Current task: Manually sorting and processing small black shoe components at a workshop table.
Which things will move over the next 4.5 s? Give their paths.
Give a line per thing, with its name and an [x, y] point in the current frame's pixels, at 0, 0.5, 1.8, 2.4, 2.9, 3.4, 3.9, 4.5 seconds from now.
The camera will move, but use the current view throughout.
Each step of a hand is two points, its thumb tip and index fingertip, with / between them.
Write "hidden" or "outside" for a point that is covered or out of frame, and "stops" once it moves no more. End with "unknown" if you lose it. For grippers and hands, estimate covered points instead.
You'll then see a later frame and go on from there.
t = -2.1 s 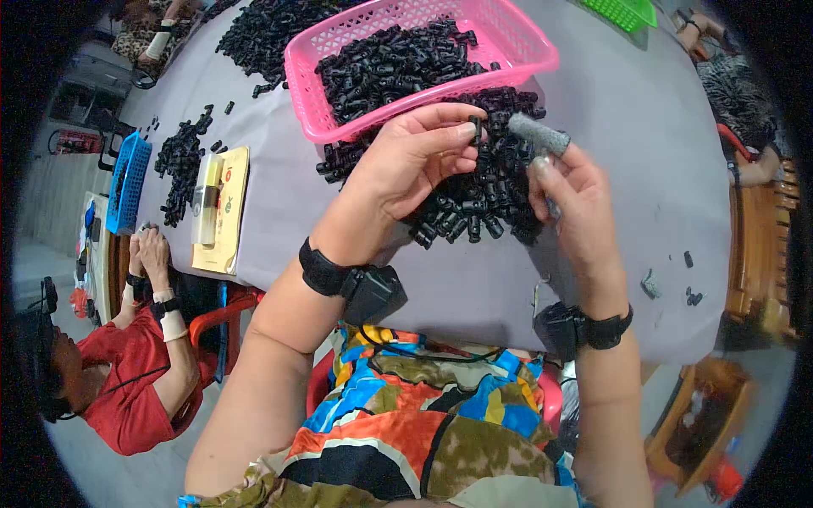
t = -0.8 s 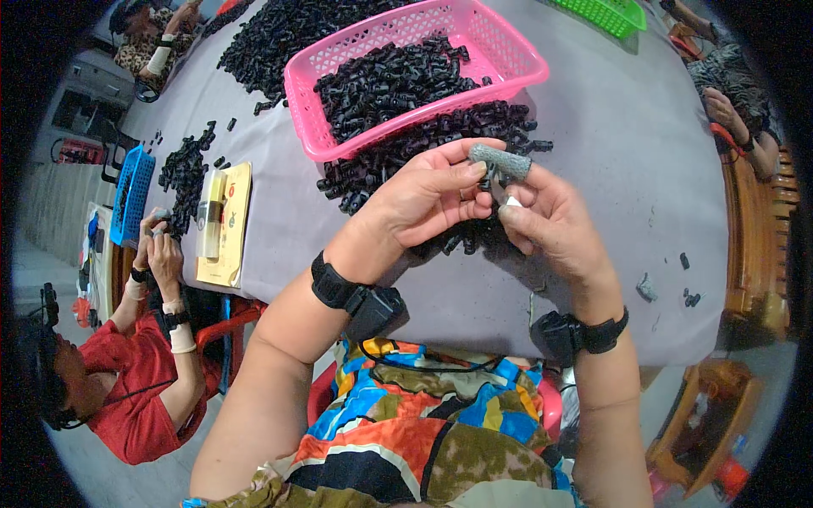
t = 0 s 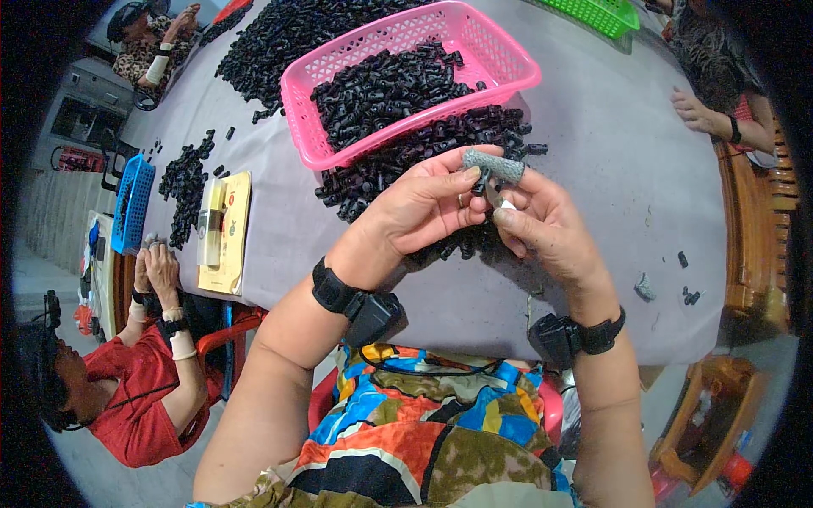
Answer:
small trimming knife with taped handle: [506, 207] [530, 206] [531, 201] [532, 203] [532, 203] [522, 192] stops
small black shoe component: hidden hidden hidden hidden [478, 169] [495, 191] [492, 191] [489, 174]
left hand: [474, 167]/[496, 150] [466, 159]/[490, 149] [434, 150]/[440, 129] [452, 192]/[456, 176] [471, 160]/[479, 164] [490, 180]/[496, 188] [497, 195]/[503, 186] [477, 167]/[489, 158]
right hand: [502, 212]/[482, 167] [518, 179]/[502, 162] [519, 176]/[505, 158] [519, 176]/[505, 161] [515, 177]/[501, 161] [502, 191]/[495, 166] [505, 187]/[496, 164] [511, 184]/[503, 168]

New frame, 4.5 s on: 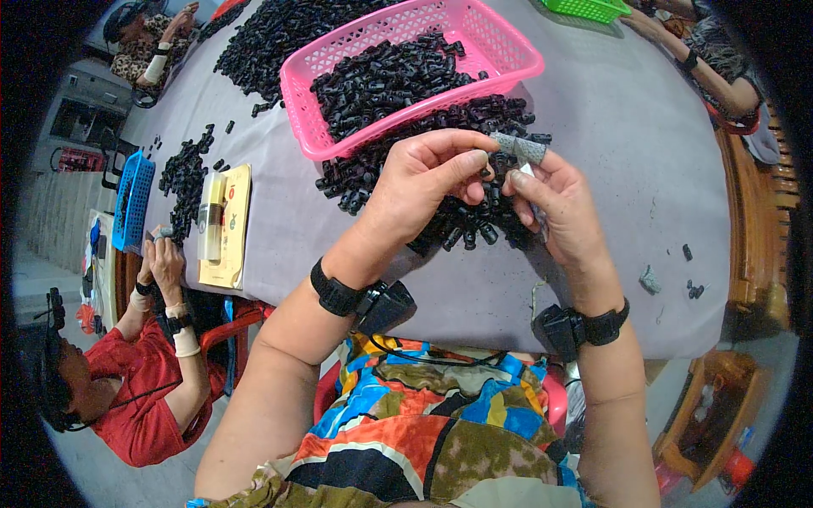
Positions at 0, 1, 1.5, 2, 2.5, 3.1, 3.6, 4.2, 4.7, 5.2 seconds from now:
small black shoe component: hidden hidden hidden hidden [482, 151] [501, 183] [496, 178] [495, 162] [485, 165] [481, 159]
left hand: [480, 155]/[492, 146] [471, 151]/[486, 144] [397, 103]/[400, 82] [470, 173]/[479, 157] [474, 165]/[482, 146] [489, 191]/[501, 173] [491, 181]/[505, 159] [488, 159]/[501, 147] [479, 161]/[493, 143] [472, 153]/[492, 137]

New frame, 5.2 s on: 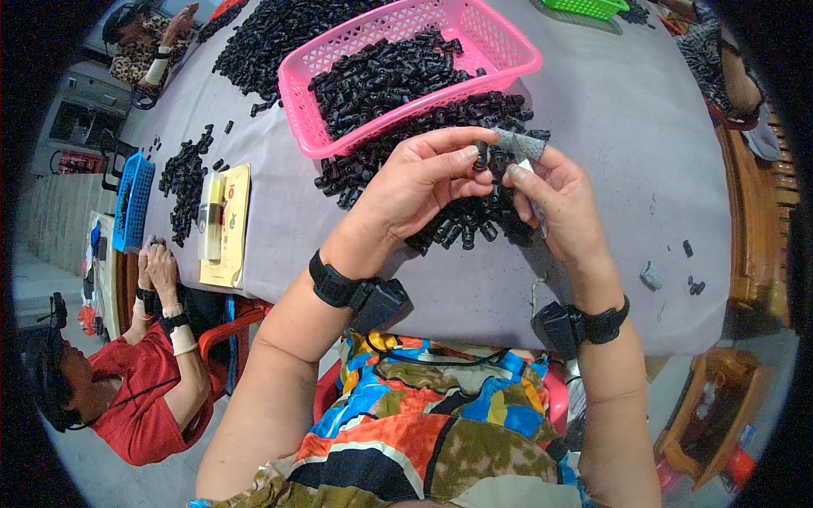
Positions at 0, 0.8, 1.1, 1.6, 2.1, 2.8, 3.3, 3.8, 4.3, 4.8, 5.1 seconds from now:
small trimming knife with taped handle: [528, 174] [506, 193] [507, 191] [510, 190] [512, 187] [507, 194] [530, 183] [545, 181] [560, 160] [527, 157] [554, 244]
small black shoe component: hidden hidden hidden hidden hidden hidden hidden hidden hidden [485, 166] [506, 231]
left hand: [471, 150]/[491, 134] [470, 153]/[496, 130] [474, 156]/[499, 132] [475, 159]/[498, 131] [473, 159]/[497, 131] [472, 156]/[494, 131] [472, 144]/[477, 112] [451, 155]/[457, 139] [458, 168]/[459, 152] [479, 175]/[477, 162] [493, 234]/[501, 226]
right hand: [511, 169]/[503, 152] [501, 201]/[482, 150] [498, 197]/[481, 155] [500, 193]/[483, 156] [501, 190]/[484, 150] [499, 198]/[481, 151] [513, 166]/[499, 136] [535, 150]/[526, 125] [549, 157]/[546, 137] [503, 129]/[498, 110] [539, 231]/[537, 218]

